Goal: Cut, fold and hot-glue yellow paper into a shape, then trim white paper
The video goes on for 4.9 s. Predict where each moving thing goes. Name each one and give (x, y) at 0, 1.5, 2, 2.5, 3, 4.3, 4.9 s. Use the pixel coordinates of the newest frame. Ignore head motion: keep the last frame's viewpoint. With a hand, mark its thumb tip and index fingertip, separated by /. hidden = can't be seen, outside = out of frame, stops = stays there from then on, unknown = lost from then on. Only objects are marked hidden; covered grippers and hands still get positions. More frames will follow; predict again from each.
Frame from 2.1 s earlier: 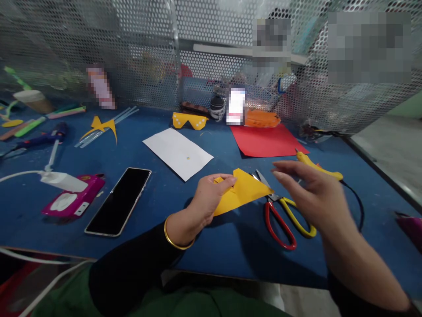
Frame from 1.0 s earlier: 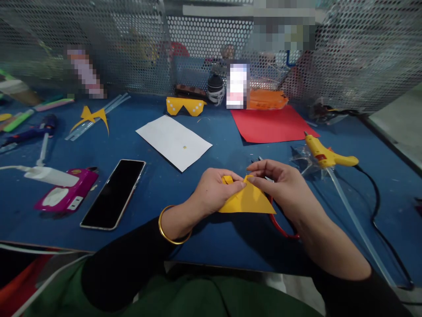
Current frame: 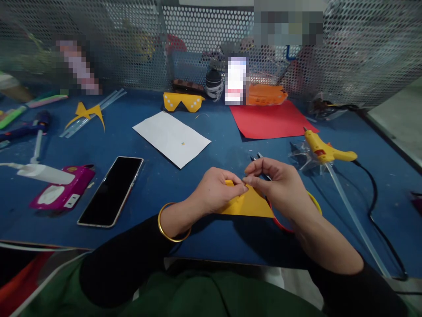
folded yellow paper: (248, 203) (238, 188) (237, 190) stops
left hand: (247, 187)/(244, 194) (240, 169)/(239, 170) (242, 173)/(239, 174) (241, 172)/(238, 175) (243, 163)/(237, 178) (245, 166)/(235, 179) (245, 165)/(240, 174)
right hand: (243, 177)/(246, 174) (253, 169)/(251, 170) (252, 171)/(250, 173) stops

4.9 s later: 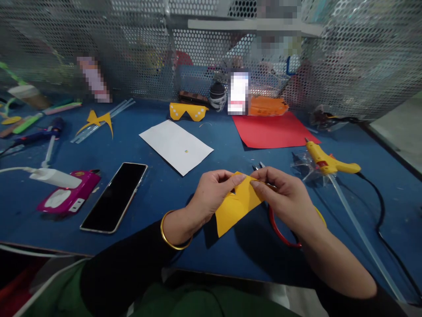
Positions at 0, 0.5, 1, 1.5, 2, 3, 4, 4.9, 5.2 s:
left hand: (248, 174)/(242, 183) (225, 163)/(224, 174) (244, 169)/(239, 175) (241, 168)/(236, 187) (248, 176)/(238, 184) (244, 177)/(239, 184) (220, 157)/(221, 172) (244, 177)/(239, 187) (243, 170)/(238, 177)

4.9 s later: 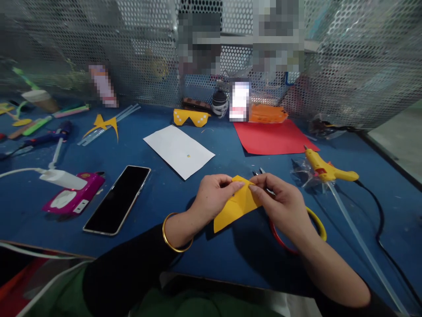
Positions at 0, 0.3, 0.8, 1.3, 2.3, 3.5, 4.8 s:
folded yellow paper: (237, 203) (235, 200) (232, 187) (233, 189) (242, 172) (240, 170) (239, 169)
left hand: (245, 183)/(240, 192) (244, 175)/(239, 183) (242, 163)/(237, 172) (233, 169)/(235, 175) (235, 165)/(234, 169) (233, 163)/(232, 167) (232, 163)/(230, 167)
right hand: (252, 186)/(248, 189) (250, 182)/(247, 185) (244, 167)/(244, 177) (242, 175)/(242, 185) (270, 157)/(263, 162) (261, 163)/(264, 169) (268, 162)/(265, 171)

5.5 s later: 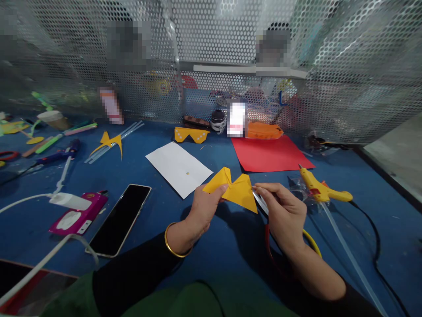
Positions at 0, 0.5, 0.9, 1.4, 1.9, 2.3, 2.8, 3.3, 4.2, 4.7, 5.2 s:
folded yellow paper: (235, 190) (237, 194) (241, 203) (244, 210) (239, 202) (240, 203) (238, 199) (241, 204) (241, 211) (242, 211) (242, 207)
left hand: (229, 184)/(227, 188) (233, 187)/(232, 191) (244, 198)/(240, 198) (246, 205)/(243, 201) (241, 195)/(235, 190) (242, 196)/(236, 191) (240, 192)/(233, 185) (235, 182)/(232, 184) (239, 192)/(234, 195) (240, 195)/(238, 196) (243, 203)/(238, 204)
right hand: (260, 188)/(256, 188) (261, 181)/(260, 177) (248, 190)/(252, 187) (244, 193)/(246, 189) (247, 189)/(248, 187) (248, 192)/(249, 192) (261, 181)/(256, 182) (249, 193)/(255, 202) (246, 194)/(247, 203) (247, 192)/(249, 199) (245, 194)/(252, 203)

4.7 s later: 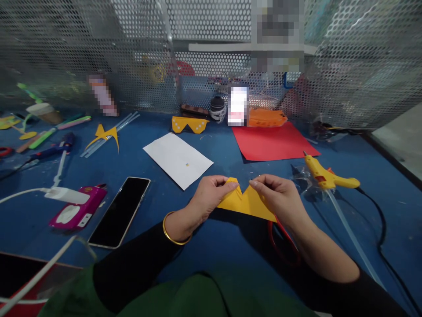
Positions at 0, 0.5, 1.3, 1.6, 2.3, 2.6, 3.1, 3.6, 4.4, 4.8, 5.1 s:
folded yellow paper: (244, 201) (243, 197) (235, 177) (235, 175) (237, 174) (234, 172) (234, 175) (228, 168) (233, 196) (234, 197) (237, 205)
scissors with red and yellow handles: (277, 225) (277, 225) (277, 225) (277, 225) (277, 225) (277, 225) (277, 225) (280, 211) (277, 194) stops
left hand: (242, 184)/(240, 186) (245, 193)/(239, 194) (232, 175)/(228, 179) (231, 174)/(228, 176) (231, 173)/(228, 175) (227, 170)/(225, 171) (229, 171)/(225, 174) (224, 166)/(221, 169) (229, 192)/(226, 194) (231, 192)/(229, 193) (234, 198)/(228, 205)
right hand: (248, 181)/(250, 189) (246, 183)/(253, 192) (253, 177)/(254, 186) (259, 172)/(258, 186) (262, 170)/(262, 187) (274, 164)/(271, 182) (259, 176)/(252, 177) (284, 230)/(287, 215) (284, 206)/(284, 198) (242, 184)/(242, 186) (239, 193)/(242, 191)

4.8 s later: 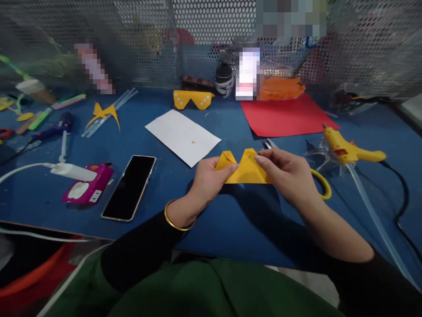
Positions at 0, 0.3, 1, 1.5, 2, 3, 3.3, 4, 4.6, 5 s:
folded yellow paper: (245, 171) (248, 178) (250, 183) stops
left hand: (242, 165)/(238, 168) (244, 171)/(238, 179) (244, 171)/(242, 177) (244, 170)/(243, 175) (244, 168)/(243, 174) (245, 168)/(241, 176) (244, 168)/(242, 173) (242, 169)/(241, 173) (243, 170)/(239, 174) (245, 171)/(243, 175)
right hand: (254, 156)/(253, 160) (250, 166)/(253, 165) (252, 168)/(255, 168) stops

